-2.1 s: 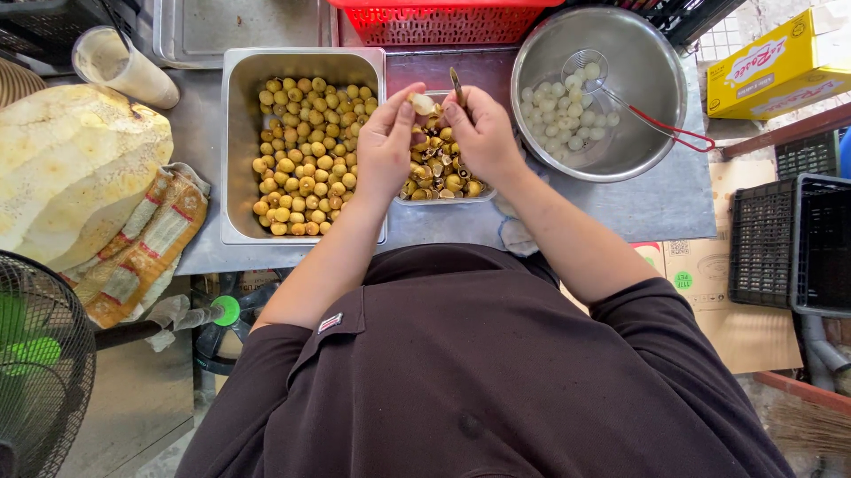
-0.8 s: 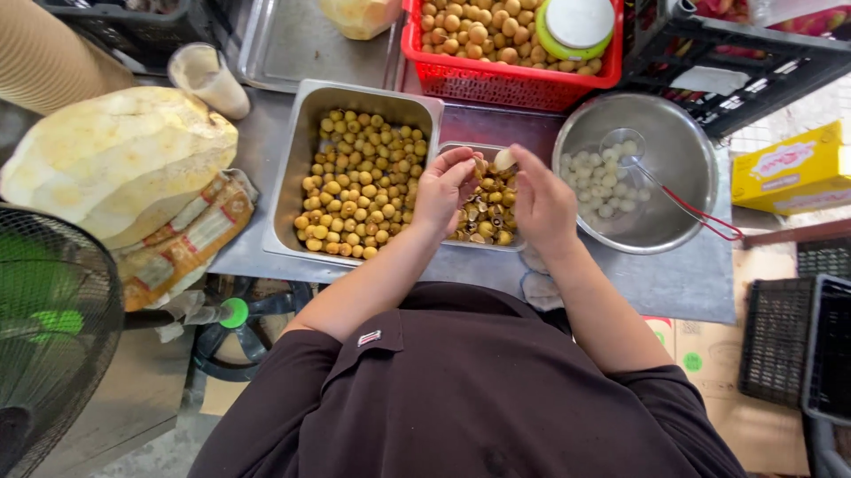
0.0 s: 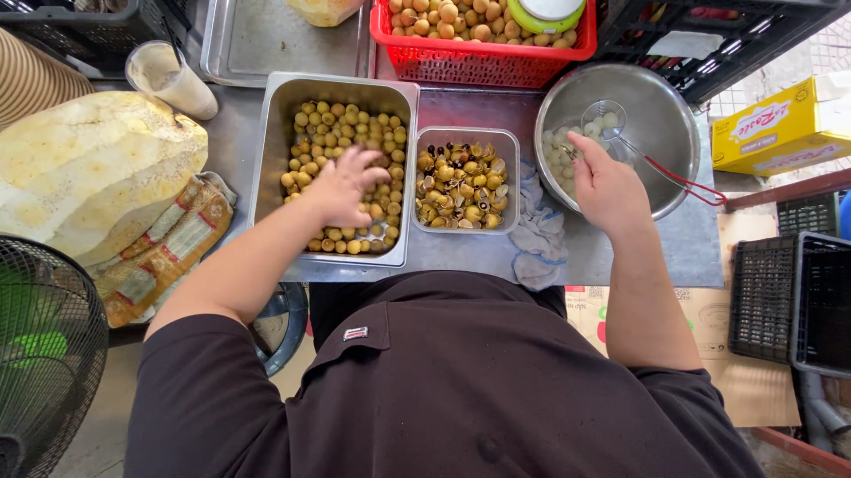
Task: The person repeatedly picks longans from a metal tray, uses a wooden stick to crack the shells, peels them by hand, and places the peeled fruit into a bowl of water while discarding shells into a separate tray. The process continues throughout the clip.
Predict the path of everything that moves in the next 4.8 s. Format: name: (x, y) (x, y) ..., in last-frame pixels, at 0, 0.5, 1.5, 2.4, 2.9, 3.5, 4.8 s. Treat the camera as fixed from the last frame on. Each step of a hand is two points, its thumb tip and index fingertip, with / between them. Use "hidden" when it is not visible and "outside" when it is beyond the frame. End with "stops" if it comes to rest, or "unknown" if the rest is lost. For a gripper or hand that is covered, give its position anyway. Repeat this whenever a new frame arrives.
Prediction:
wooden peeling stick: (570, 151) (532, 168) hidden hidden hidden hidden hidden
left hand: (370, 223)/(384, 175) (365, 234)/(375, 197) (379, 140)/(369, 117) (378, 204)/(385, 183) (387, 211)/(387, 204) (396, 221)/(392, 216) (361, 175)/(354, 155)
right hand: (580, 163)/(574, 136) (543, 176)/(535, 146) (495, 202)/(484, 172) (487, 212)/(475, 179) (487, 224)/(473, 191) (485, 228)/(472, 193) (480, 221)/(468, 186)

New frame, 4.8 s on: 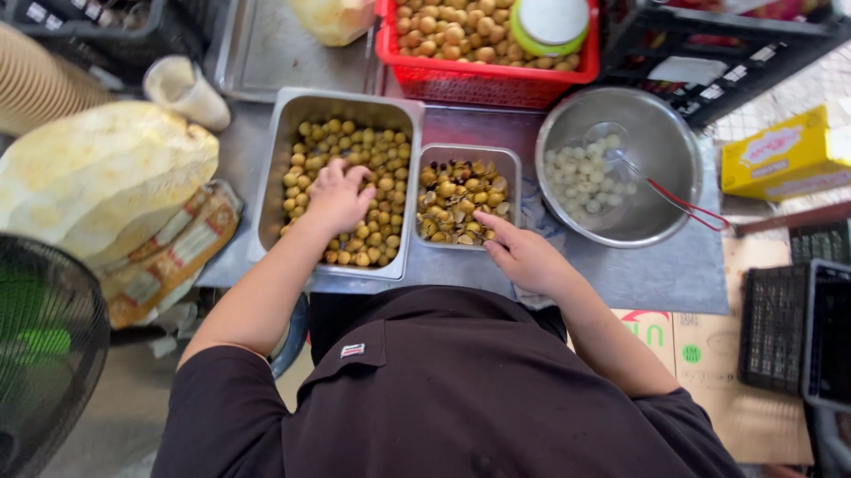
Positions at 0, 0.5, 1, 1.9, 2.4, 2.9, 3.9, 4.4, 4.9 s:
wooden peeling stick: hidden hidden hidden hidden hidden (496, 246) (467, 228) (451, 218) (560, 220)
yellow-brown longan: hidden hidden hidden hidden hidden hidden hidden (358, 153) (428, 159)
left hand: (372, 196)/(366, 177) (388, 237)/(388, 225) (231, 146)/(194, 125) (349, 178)/(314, 145) (361, 181)/(325, 156) (371, 208)/(369, 190) (346, 179)/(349, 172) (343, 150)/(360, 141) (412, 159)/(429, 140)
right hand: (488, 247)/(477, 212) (477, 251)/(471, 210) (459, 264)/(454, 218) (494, 247)/(497, 200) (492, 252)/(493, 204) (479, 253)/(473, 202) (492, 236)/(477, 205) (462, 227)/(443, 209) (460, 188)/(442, 153)

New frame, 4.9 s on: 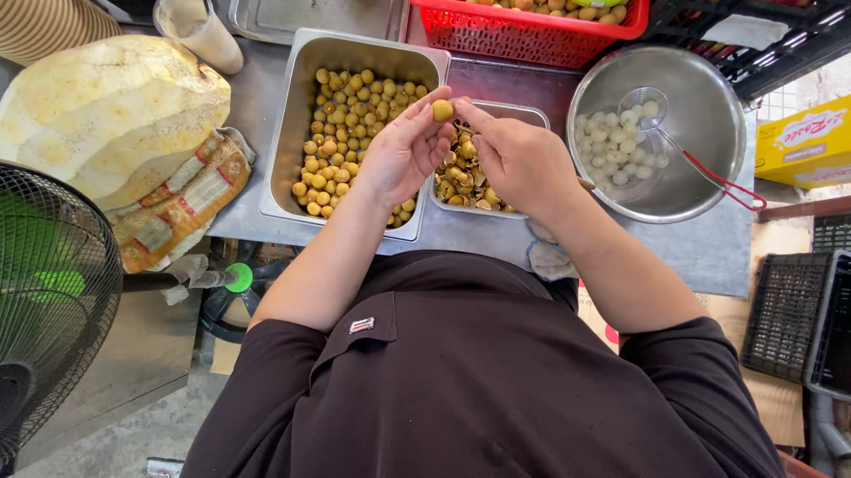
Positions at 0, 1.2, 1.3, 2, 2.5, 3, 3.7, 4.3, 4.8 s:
wooden peeling stick: (582, 182) (584, 164) (571, 159) (489, 126) (488, 125) (491, 134) (483, 148) (484, 152) (579, 158)
yellow-brown longan: (443, 110) (467, 111) (476, 144) (472, 112) (473, 116) (474, 127) (475, 138) (461, 136) (472, 134)
left hand: (426, 109)/(445, 89) (458, 126)/(467, 119) (459, 132)/(472, 129) (458, 120)/(464, 96) (463, 117)/(473, 98) (471, 112)/(469, 115) (474, 128)/(462, 150) (459, 124)/(466, 139) (480, 137)/(486, 122)
right hand: (476, 142)/(459, 101) (491, 118)/(471, 96) (511, 95)/(499, 76) (497, 139)/(486, 132) (494, 138)/(490, 124) (490, 139)/(492, 134) (490, 160)/(493, 163) (492, 156)/(480, 164) (488, 137)/(489, 132)

